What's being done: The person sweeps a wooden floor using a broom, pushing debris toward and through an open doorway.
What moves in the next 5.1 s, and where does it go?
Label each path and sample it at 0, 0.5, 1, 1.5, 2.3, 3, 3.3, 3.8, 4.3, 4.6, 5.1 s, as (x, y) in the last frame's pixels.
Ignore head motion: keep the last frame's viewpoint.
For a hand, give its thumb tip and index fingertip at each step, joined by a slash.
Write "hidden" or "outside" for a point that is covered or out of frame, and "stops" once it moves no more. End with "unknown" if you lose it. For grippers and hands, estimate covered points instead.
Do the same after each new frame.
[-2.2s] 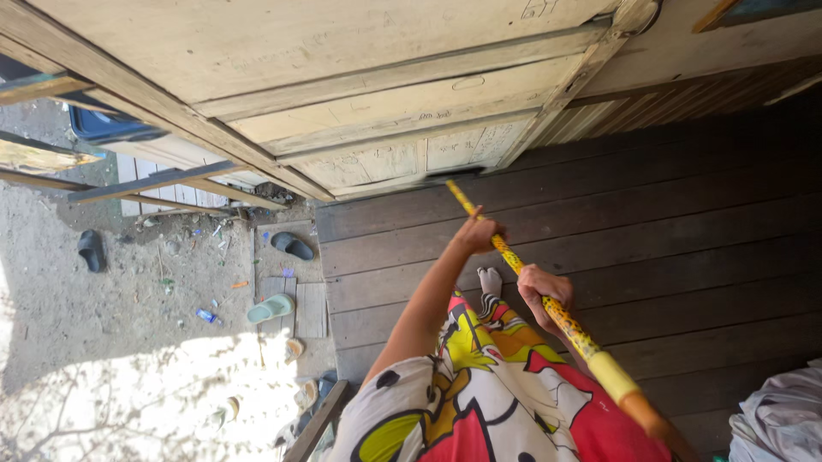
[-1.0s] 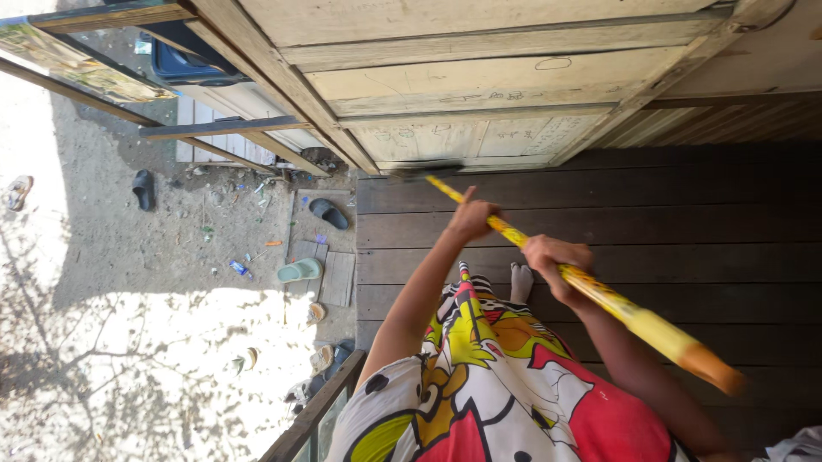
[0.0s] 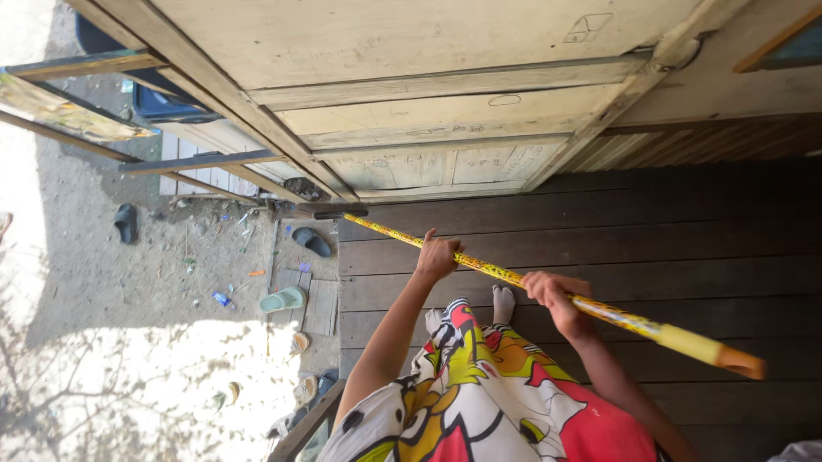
broom with yellow patterned handle: (488, 268) (492, 248) (579, 252) (505, 256) (458, 247) (451, 267) (438, 278) (561, 297) (522, 325) (502, 335) (438, 384)
left hand: (464, 252)/(463, 249) (483, 228)/(474, 229) (563, 251)/(573, 241) (512, 249)/(504, 251) (473, 256)/(473, 248) (472, 277)/(470, 271) (446, 269)/(440, 269) (568, 297)/(570, 283) (516, 316)/(519, 304) (494, 326)/(489, 317) (452, 359)/(451, 354)
right hand: (549, 275)/(555, 298) (530, 267)/(535, 289) (625, 257)/(619, 281) (523, 265)/(529, 282) (451, 238)/(460, 258) (446, 263)/(463, 269) (446, 277)/(458, 299) (578, 294)/(580, 311) (547, 342)/(554, 365) (460, 354)/(480, 367) (436, 411)/(454, 433)

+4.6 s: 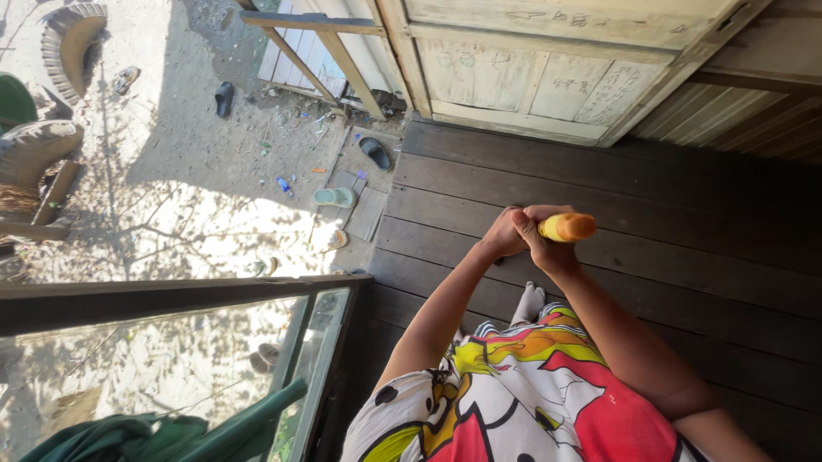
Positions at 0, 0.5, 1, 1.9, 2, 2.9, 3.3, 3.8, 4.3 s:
broom with yellow patterned handle: (552, 227) (476, 255) (447, 301) (581, 437) outside outside outside outside outside
left hand: (540, 233)/(537, 225) (490, 252)/(489, 249) (463, 282)/(456, 286) (582, 398)/(570, 397) (620, 427)/(610, 421) outside outside outside outside
right hand: (516, 209)/(529, 233) (480, 248)/(489, 279) (448, 311)/(454, 329) outside outside outside outside outside outside

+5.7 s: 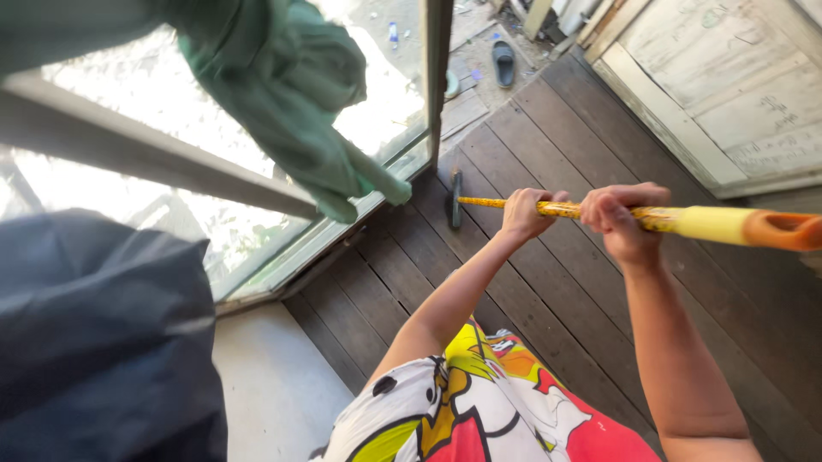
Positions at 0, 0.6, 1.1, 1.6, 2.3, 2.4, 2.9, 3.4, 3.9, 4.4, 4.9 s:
broom with yellow patterned handle: (560, 209) (595, 185) (649, 205) (745, 218) (759, 127) (756, 119) (742, 93) (810, 66) (716, 24) outside (779, 11)
left hand: (565, 196)/(550, 208) (585, 184)/(575, 187) (627, 215)/(633, 209) (704, 239)/(703, 233) (724, 157)/(722, 154) (729, 154)/(729, 152) (719, 107)/(694, 114) (762, 119)/(770, 112) (694, 51)/(675, 58) (695, 19)/(673, 29) (741, 68)/(744, 68)
right hand: (603, 204)/(605, 226) (649, 168)/(643, 202) (698, 196)/(687, 208) outside outside outside/(813, 89) outside/(806, 87) outside outside/(778, 2) outside outside

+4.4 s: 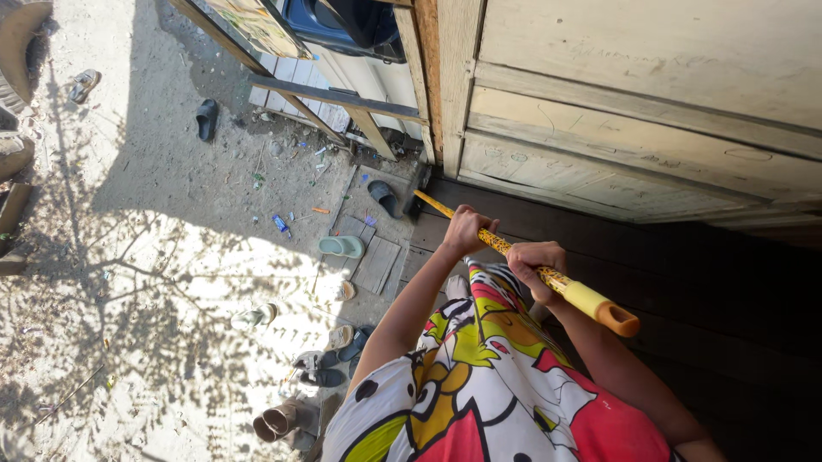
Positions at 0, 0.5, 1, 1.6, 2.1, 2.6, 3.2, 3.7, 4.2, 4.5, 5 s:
broom with yellow patterned handle: (496, 243) (568, 260) (549, 254) (509, 270) (644, 348) (653, 418) (591, 451) outside outside outside outside
left hand: (501, 226)/(490, 235) (571, 261)/(573, 253) (544, 234)/(532, 242) (501, 241)/(490, 252) (645, 329)/(635, 322) (626, 361)/(610, 364) (581, 397)/(569, 397) outside outside outside outside
right hand: (511, 262)/(526, 272) (593, 265)/(604, 288) (587, 272)/(595, 295) (552, 294)/(552, 305) (697, 388)/(696, 402) outside outside outside outside outside outside

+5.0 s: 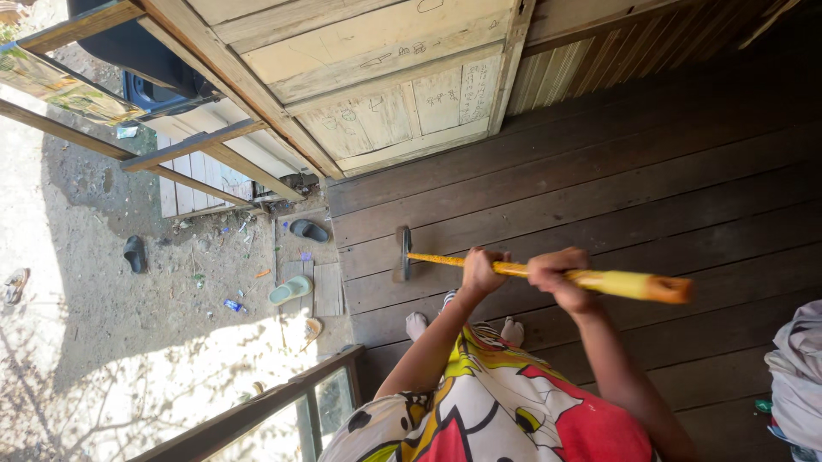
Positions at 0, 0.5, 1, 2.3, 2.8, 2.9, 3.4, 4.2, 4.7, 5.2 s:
broom with yellow patterned handle: (511, 268) (573, 295) (579, 314) (531, 426) outside outside outside outside outside outside
left hand: (511, 255)/(501, 264) (576, 276)/(570, 274) (563, 308)/(559, 304) (538, 415)/(534, 402) outside/(660, 450) outside/(663, 456) outside outside outside outside
right hand: (541, 274)/(553, 285) (552, 301)/(576, 298) (628, 333)/(644, 343) (547, 461)/outside outside outside outside outside outside outside

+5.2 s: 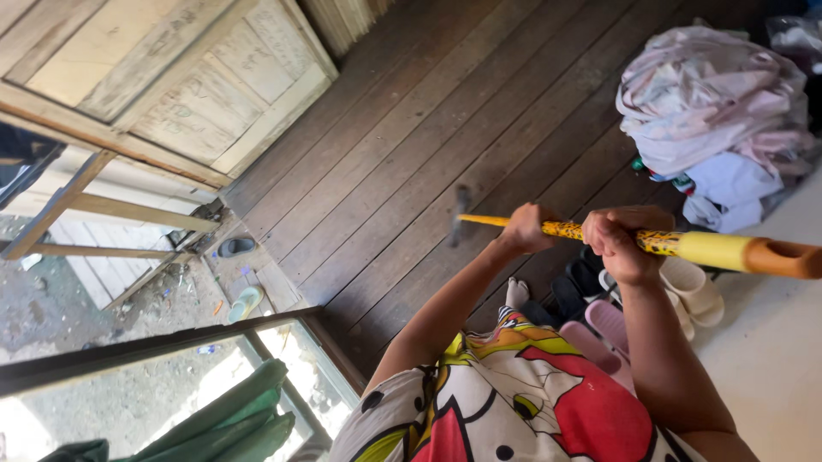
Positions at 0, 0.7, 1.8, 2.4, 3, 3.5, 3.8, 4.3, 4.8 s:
broom with yellow patterned handle: (563, 230) (532, 197) (396, 118) (370, 60) (336, 83) (297, 37) (256, 79) (246, 55) (222, 110)
left hand: (557, 236)/(559, 226) (524, 208)/(523, 202) (433, 128)/(434, 118) (391, 85)/(391, 76) (356, 98)/(353, 95) (326, 55)/(321, 55) (286, 93)/(287, 93) (278, 79)/(274, 80) (249, 128)/(249, 128)
right hand: (601, 227)/(607, 239) (564, 177)/(576, 193) (359, 106)/(379, 110) (344, 6)/(365, 20) (323, 51)/(332, 57) (229, 27)/(254, 25) (215, 47)/(231, 56) (168, 49)/(191, 50) (180, 75)/(192, 85)

